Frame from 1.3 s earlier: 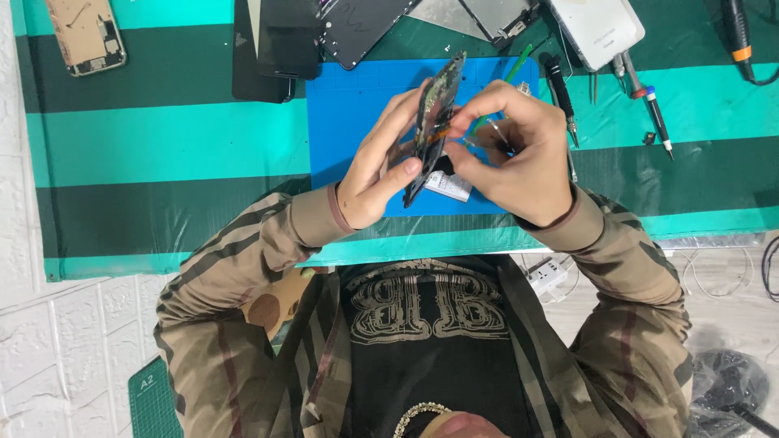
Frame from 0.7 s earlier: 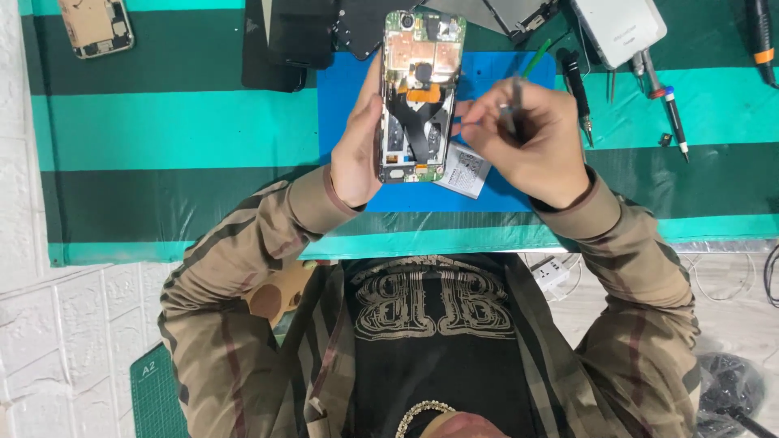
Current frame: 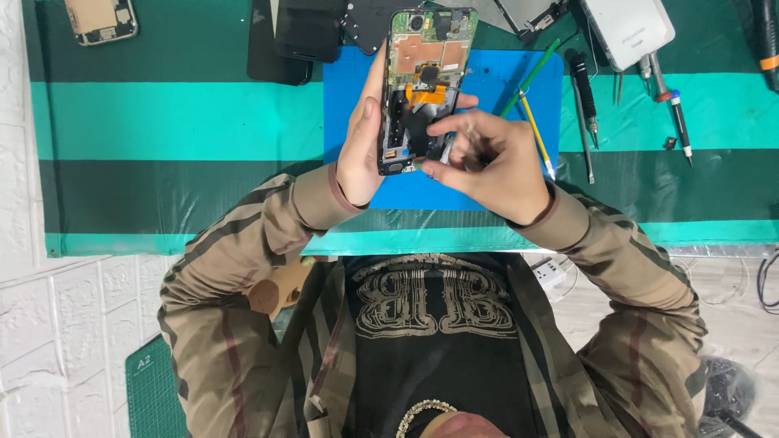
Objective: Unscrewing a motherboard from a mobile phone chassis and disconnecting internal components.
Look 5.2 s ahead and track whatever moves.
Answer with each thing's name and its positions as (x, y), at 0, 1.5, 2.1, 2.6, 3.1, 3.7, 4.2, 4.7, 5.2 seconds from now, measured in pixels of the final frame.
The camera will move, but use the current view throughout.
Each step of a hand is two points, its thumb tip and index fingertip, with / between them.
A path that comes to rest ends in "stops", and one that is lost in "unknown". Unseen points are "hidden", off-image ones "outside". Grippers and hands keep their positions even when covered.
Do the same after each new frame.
opened phone chassis: (425, 91) (420, 98) (316, 34) (330, 38) (354, 59) (366, 71) (392, 83) (412, 102) (428, 118)
metal tweezers: (478, 148) (453, 165) (530, 65) (471, 94) (521, 176) (668, 416) (544, 81) (499, 117) (483, 125)
black ribbon cable: (414, 128) (406, 137) (465, 65) (421, 72) (401, 66) stops
orange flex cable: (425, 95) (422, 99) (308, 11) (325, 15) (355, 55) (366, 70) (392, 85) (412, 104) (430, 128)
small black fingerprint sensor: (428, 73) (425, 80) hidden hidden (351, 31) (363, 46) (393, 64) (415, 86) (434, 110)
left hand: (373, 105)/(408, 34) (380, 83)/(430, 57) (258, 27)/outside (268, 23)/outside (292, 57)/(368, 6) (301, 64)/(398, 34) (344, 67)/(415, 40) (367, 94)/(416, 31) (395, 119)/(438, 44)
right hand: (424, 165)/(432, 134) (422, 179)/(422, 171) (503, 62)/(513, 54) (469, 81)/(462, 78) outside/(588, 436) outside/(579, 428) (503, 77)/(510, 95) (452, 130)/(474, 94) (441, 134)/(457, 127)

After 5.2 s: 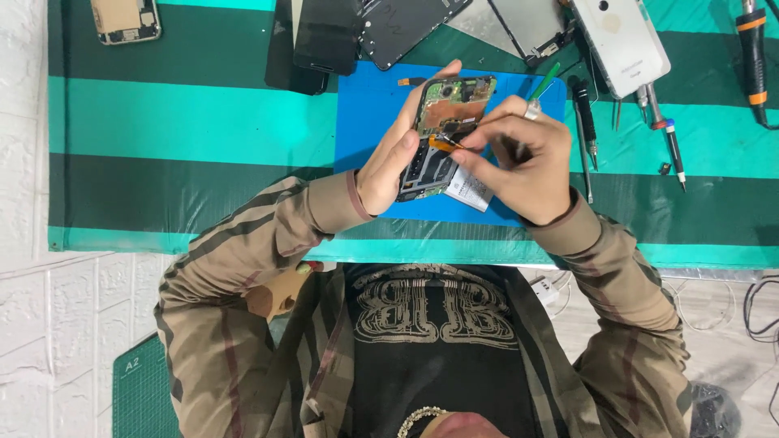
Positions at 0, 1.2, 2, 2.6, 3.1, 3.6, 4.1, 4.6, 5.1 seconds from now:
opened phone chassis: (443, 134) (449, 149) (467, 159) (467, 166) (414, 106) (420, 110) (427, 116) (423, 115) (418, 116)
metal tweezers: (493, 144) (463, 195) (470, 208) (478, 216) (577, 80) (561, 75) (563, 73) (579, 63) (502, 117)
orange flex cable: (443, 144) (446, 149) hidden hidden (503, 102) (491, 100) (495, 108) (517, 96) (497, 110)
small black fingerprint sensor: (449, 127) hidden hidden hidden (417, 79) (424, 88) (431, 99) (427, 93) (420, 92)
left hand: (414, 133)/(455, 66) (423, 135)/(458, 70) (454, 162)/(473, 78) (449, 167)/(472, 82) (386, 85)/(418, 56) (408, 95)/(421, 58) (410, 119)/(430, 66) (393, 102)/(418, 47) (388, 102)/(421, 62)
right hand: (452, 150)/(468, 144) (441, 160)/(448, 139) (460, 172)/(466, 149) (464, 185)/(469, 161) (516, 93)/(503, 88) (508, 99)/(502, 104) (507, 108)/(510, 104) (510, 108)/(522, 93) (498, 112)/(492, 109)

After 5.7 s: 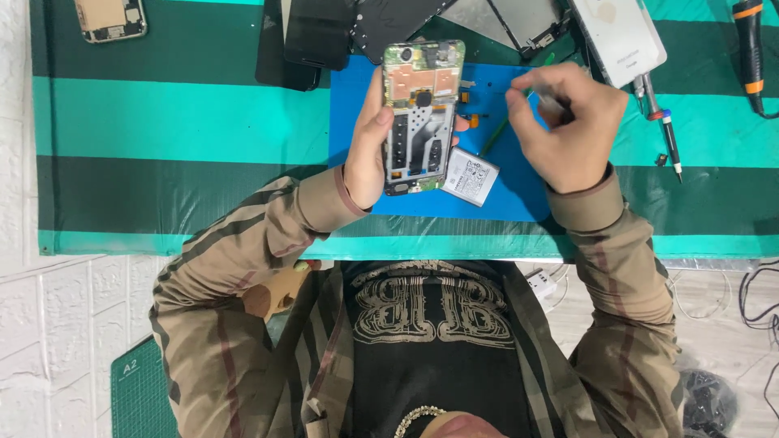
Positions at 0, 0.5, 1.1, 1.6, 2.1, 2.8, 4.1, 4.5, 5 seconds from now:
opened phone chassis: (420, 117) (447, 140) (450, 145) (450, 155) (452, 148) (451, 150) (441, 145) (395, 101) (396, 101)
metal tweezers: (554, 103) (488, 176) (487, 185) (501, 148) (480, 174) (499, 168) (536, 123) (517, 108) (507, 94)
small black fingerprint sensor: (422, 99) (456, 128) (458, 140) (464, 131) (465, 136) (468, 143) (481, 134) (483, 122) (486, 109)
left hand: (390, 113)/(415, 53) (416, 158)/(458, 74) (426, 169)/(463, 82) (421, 125)/(457, 76) (427, 152)/(460, 73) (427, 157)/(466, 78) (425, 125)/(449, 68) (385, 79)/(383, 48) (385, 75)/(384, 49)
right hand: (506, 92)/(514, 91) (456, 144)/(464, 121) (457, 154)/(469, 141) (458, 141)/(474, 125) (452, 147)/(462, 129) (454, 146)/(469, 134) (483, 129)/(489, 126) (499, 101)/(498, 93) (488, 92)/(488, 87)

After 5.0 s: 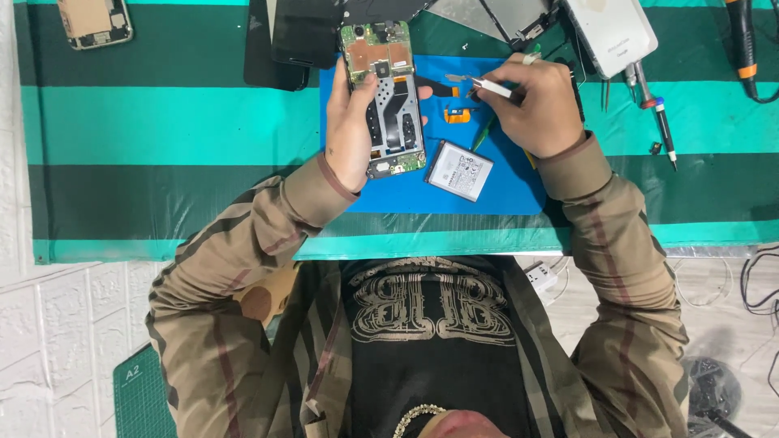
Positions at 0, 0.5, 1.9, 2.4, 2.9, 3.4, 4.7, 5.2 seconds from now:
opened phone chassis: (385, 100) (403, 109) (433, 110) (421, 106) (417, 106) (420, 107) (407, 100) (413, 100)
metal tweezers: (497, 89) (506, 89) (517, 97) (464, 100) (477, 98) (517, 76) (627, 85) (627, 85)
left hand: (372, 75)/(371, 48) (380, 85)/(405, 57) (428, 121)/(420, 72) (419, 117)/(404, 61) (411, 117)/(398, 65) (412, 122)/(403, 73) (409, 106)/(395, 64) (413, 106)/(404, 64)
right hand: (477, 88)/(478, 82) (479, 84)/(483, 72) (474, 107)/(483, 112) (471, 112)/(477, 78) (480, 112)/(483, 83) (517, 91)/(517, 64) (577, 106)/(591, 103) (576, 93)/(592, 91)

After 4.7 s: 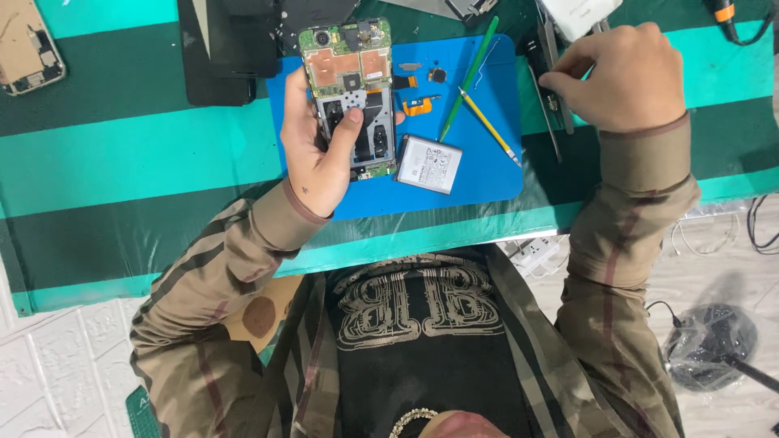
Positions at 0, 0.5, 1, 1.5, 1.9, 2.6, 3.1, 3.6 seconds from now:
opened phone chassis: (351, 101) (355, 100) (377, 117) (387, 121) (389, 126) stops
black precision screwdriver: (542, 75) (544, 59) (508, 58) (501, 67) (480, 101) (468, 107) (470, 109) (455, 132)
left hand: (352, 108)/(331, 63) (356, 107)/(339, 62) (375, 121)/(360, 73) (387, 125)/(376, 78) (392, 129)/(378, 81) (389, 127)/(376, 83) (388, 126)/(377, 83) (395, 129)/(383, 88)
right hand: (547, 73)/(561, 68) (543, 60)/(559, 55) (504, 68)/(561, 11) (487, 86)/(553, 38) (456, 113)/(507, 81) (460, 118)/(510, 91) (456, 116)/(507, 93) (435, 128)/(479, 126)

